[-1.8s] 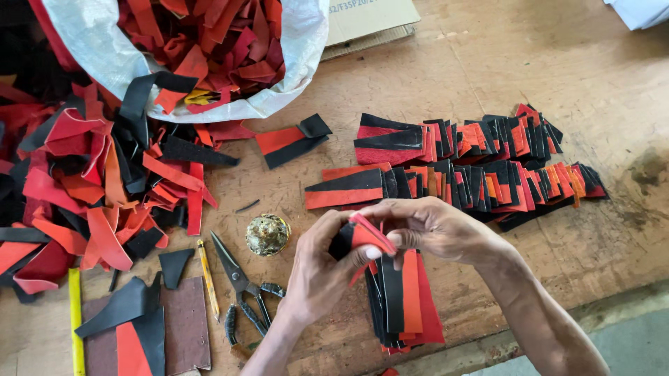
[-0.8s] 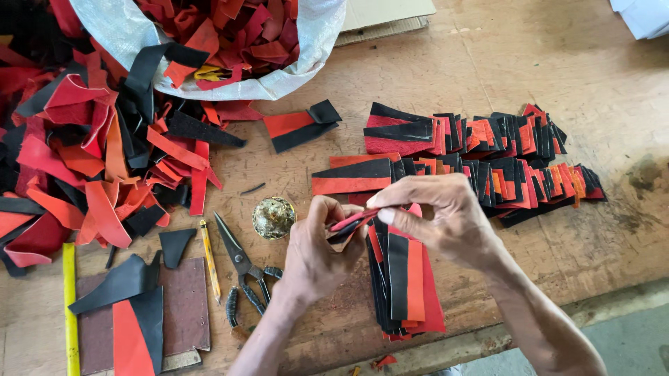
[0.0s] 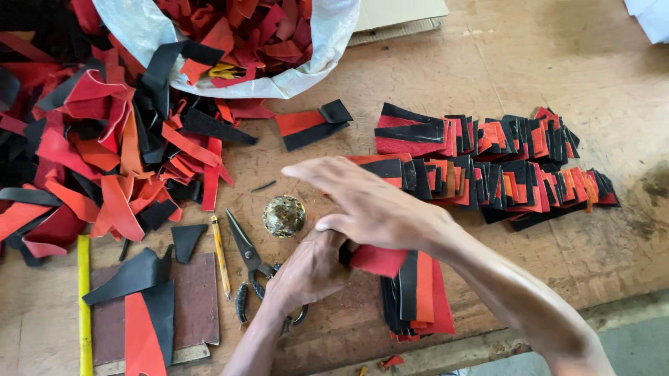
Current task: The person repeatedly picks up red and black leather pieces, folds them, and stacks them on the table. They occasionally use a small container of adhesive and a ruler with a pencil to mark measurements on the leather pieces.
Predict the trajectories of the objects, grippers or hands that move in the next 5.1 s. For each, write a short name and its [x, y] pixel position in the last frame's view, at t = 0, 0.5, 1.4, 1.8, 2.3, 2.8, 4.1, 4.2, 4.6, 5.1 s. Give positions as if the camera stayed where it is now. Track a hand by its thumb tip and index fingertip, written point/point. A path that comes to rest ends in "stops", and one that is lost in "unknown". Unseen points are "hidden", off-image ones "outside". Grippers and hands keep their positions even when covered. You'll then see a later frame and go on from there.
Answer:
orange and black leather piece: [350, 254] [343, 233] [348, 237] [343, 231] [344, 258] [346, 264] stops
crimson leather piece: [379, 260] [365, 227] [396, 237] [513, 170] [410, 214] [386, 227] [382, 228] [382, 228] [382, 228] [381, 233]
small crusted glue container: [284, 216] [279, 174] [274, 174] stops
left hand: [348, 252]/[351, 242] [362, 259]/[341, 226] [347, 233]/[350, 209] [348, 223]/[347, 221] [355, 229]/[361, 226] [359, 238]/[366, 230] [359, 244]/[363, 219] stops
right hand: [323, 228]/[291, 168] [285, 199]/[271, 138] [406, 234]/[390, 226] [480, 175]/[506, 156] [403, 217]/[408, 197] [375, 226]/[380, 213] [374, 235]/[374, 212] [375, 236]/[375, 212] [374, 236]/[376, 213] [369, 242]/[371, 222]

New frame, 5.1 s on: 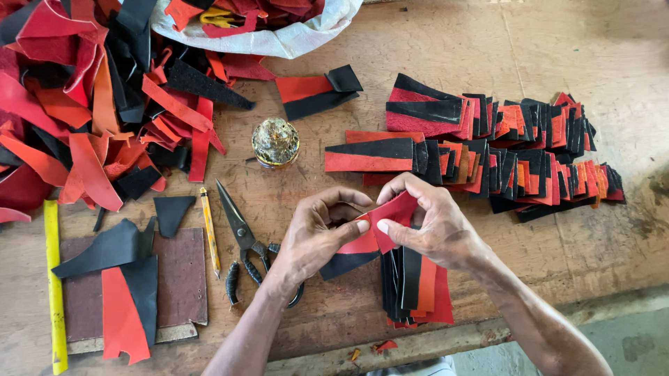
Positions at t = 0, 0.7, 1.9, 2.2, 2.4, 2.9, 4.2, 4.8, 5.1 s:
orange and black leather piece: [351, 248] [367, 233] [402, 218] [402, 223] [403, 223] [407, 240] [415, 238] [415, 238] [421, 242]
crimson leather piece: [393, 218] [347, 177] [355, 216] [358, 225] [358, 222] [366, 245] [375, 240] [369, 241] [372, 246]
left hand: [367, 225]/[369, 202] [343, 200]/[335, 183] [369, 223]/[374, 203] [372, 223]/[378, 207] [371, 219]/[376, 207] [376, 223]/[384, 225] [385, 231]/[388, 218] [384, 232]/[391, 228] [387, 237]/[393, 236]
right hand: [379, 226]/[382, 205] [368, 233]/[370, 199] [395, 230]/[394, 201] [397, 233]/[396, 207] [397, 225]/[394, 207] [400, 220]/[406, 226] [401, 220]/[414, 226] [401, 234]/[401, 219] [406, 238]/[405, 231]

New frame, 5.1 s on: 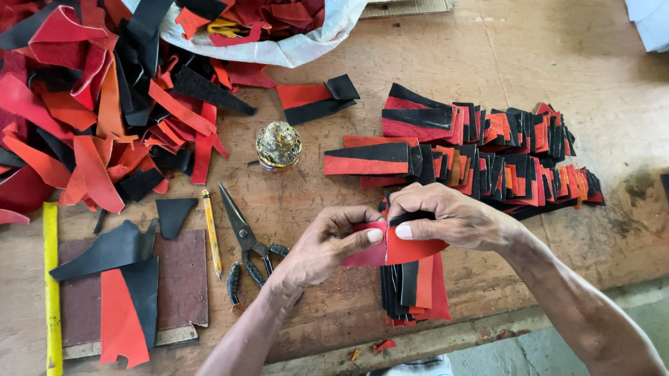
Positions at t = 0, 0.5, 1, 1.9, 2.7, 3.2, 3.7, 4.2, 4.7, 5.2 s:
orange and black leather piece: [413, 239] [405, 232] [402, 230] [398, 230] [407, 232] [401, 238] [401, 241] [406, 236] [413, 249] [411, 244]
crimson leather piece: [366, 244] [362, 232] [358, 227] [358, 229] [364, 232] [361, 237] [361, 238] [363, 235] [369, 241] [368, 234]
left hand: [381, 234]/[386, 234] [378, 226]/[375, 228] [379, 222]/[379, 215] [376, 220]/[376, 212] [373, 219]/[378, 212] [373, 220]/[378, 214] [379, 224]/[378, 224] [374, 222]/[383, 213] [381, 244]/[384, 220] [382, 234]/[388, 217]
right hand: [399, 235]/[397, 230] [391, 227]/[393, 219] [393, 225]/[393, 215] [387, 219]/[394, 218] [393, 215]/[395, 219] [391, 222]/[397, 221] [391, 227]/[398, 227] [399, 246]/[395, 218] [397, 256]/[404, 243] [398, 245]/[400, 232]

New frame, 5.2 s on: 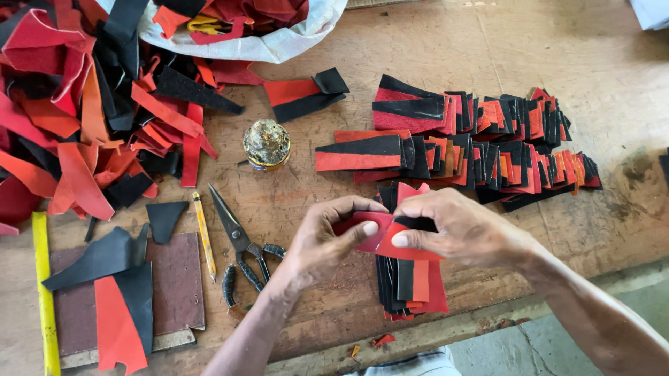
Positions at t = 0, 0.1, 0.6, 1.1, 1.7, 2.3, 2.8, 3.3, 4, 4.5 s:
orange and black leather piece: [408, 239] [408, 237] [407, 249] [417, 265] [449, 252] [399, 260] [414, 266] [430, 261] [446, 277] [446, 277]
crimson leather piece: [364, 230] [361, 230] [361, 235] [374, 205] [463, 171] [393, 195] [410, 201] [435, 200] [437, 209] [437, 209]
stack of joined red and black leather strips: [411, 270] [411, 270] [411, 270] [411, 270] [411, 270] [419, 251] [435, 257] [436, 253] [434, 262] [434, 262]
left hand: [378, 229]/[384, 212] [376, 227]/[383, 211] [381, 236]/[384, 231] [382, 235]/[376, 190] [372, 203]/[367, 185] [399, 272]/[379, 232] [427, 283]/[385, 230] [431, 324]/[422, 252] [442, 232]/[451, 196] [431, 122]/[445, 98]
right hand: [394, 240]/[397, 227] [399, 238]/[400, 226] [394, 241]/[403, 237] [408, 232]/[406, 230] [467, 208]/[473, 196] [405, 260]/[430, 223] [418, 259]/[429, 207] [446, 225]/[455, 177] [480, 179]/[479, 150] [479, 112]/[484, 77]

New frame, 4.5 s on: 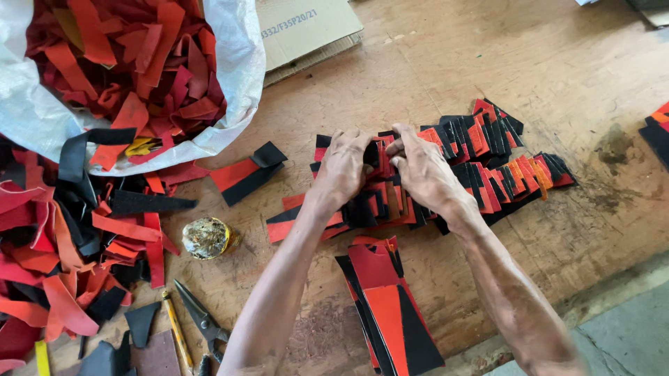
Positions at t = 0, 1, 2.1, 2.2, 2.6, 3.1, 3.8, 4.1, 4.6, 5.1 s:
black and crimson leather piece: [334, 156] [337, 152] [323, 300] [323, 296] [326, 298] [323, 305] stops
small orange leather piece: hidden [354, 141] [361, 305] [389, 261] [355, 270] [349, 274] [351, 274] stops
left hand: [366, 166]/[372, 142] [352, 154]/[330, 157] [323, 291]/[331, 267] [321, 284]/[330, 267] [330, 290]/[334, 274] [327, 289]/[333, 277] [328, 292]/[332, 279] [328, 292]/[333, 279] [328, 292]/[334, 279] [330, 295]/[337, 284]
right hand: [395, 154]/[390, 120] [401, 157]/[391, 140] [376, 296]/[370, 302] [401, 265]/[408, 252] [356, 275]/[354, 263] [342, 274]/[341, 262] [344, 276]/[341, 266] stops

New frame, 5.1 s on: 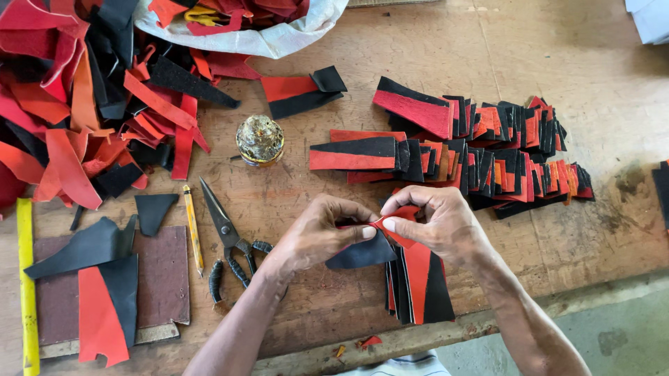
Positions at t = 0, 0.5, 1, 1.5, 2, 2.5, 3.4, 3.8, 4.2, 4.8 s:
black and crimson leather piece: [361, 247] [364, 245] [367, 249] [366, 250] [365, 253] [397, 225] [406, 214] [402, 220] stops
small orange leather piece: [398, 225] [400, 224] [400, 232] [400, 232] [400, 234] [357, 186] [363, 207] [368, 216] [368, 217] [369, 226]
left hand: [375, 233]/[379, 226] [377, 235]/[377, 225] [379, 241]/[376, 238] [377, 239]/[375, 236] [375, 240]/[372, 241] [370, 218]/[371, 192] [366, 203]/[371, 191] [370, 212]/[372, 200] [370, 207]/[376, 201] [373, 214]/[381, 214]
right hand: [389, 223]/[386, 213] [390, 225]/[387, 210] [389, 231]/[385, 225] [388, 232]/[386, 228] [384, 233]/[385, 227] [382, 232]/[386, 194] [392, 215]/[388, 199] [395, 217]/[388, 211] [389, 209]/[391, 208] [391, 221]/[396, 219]

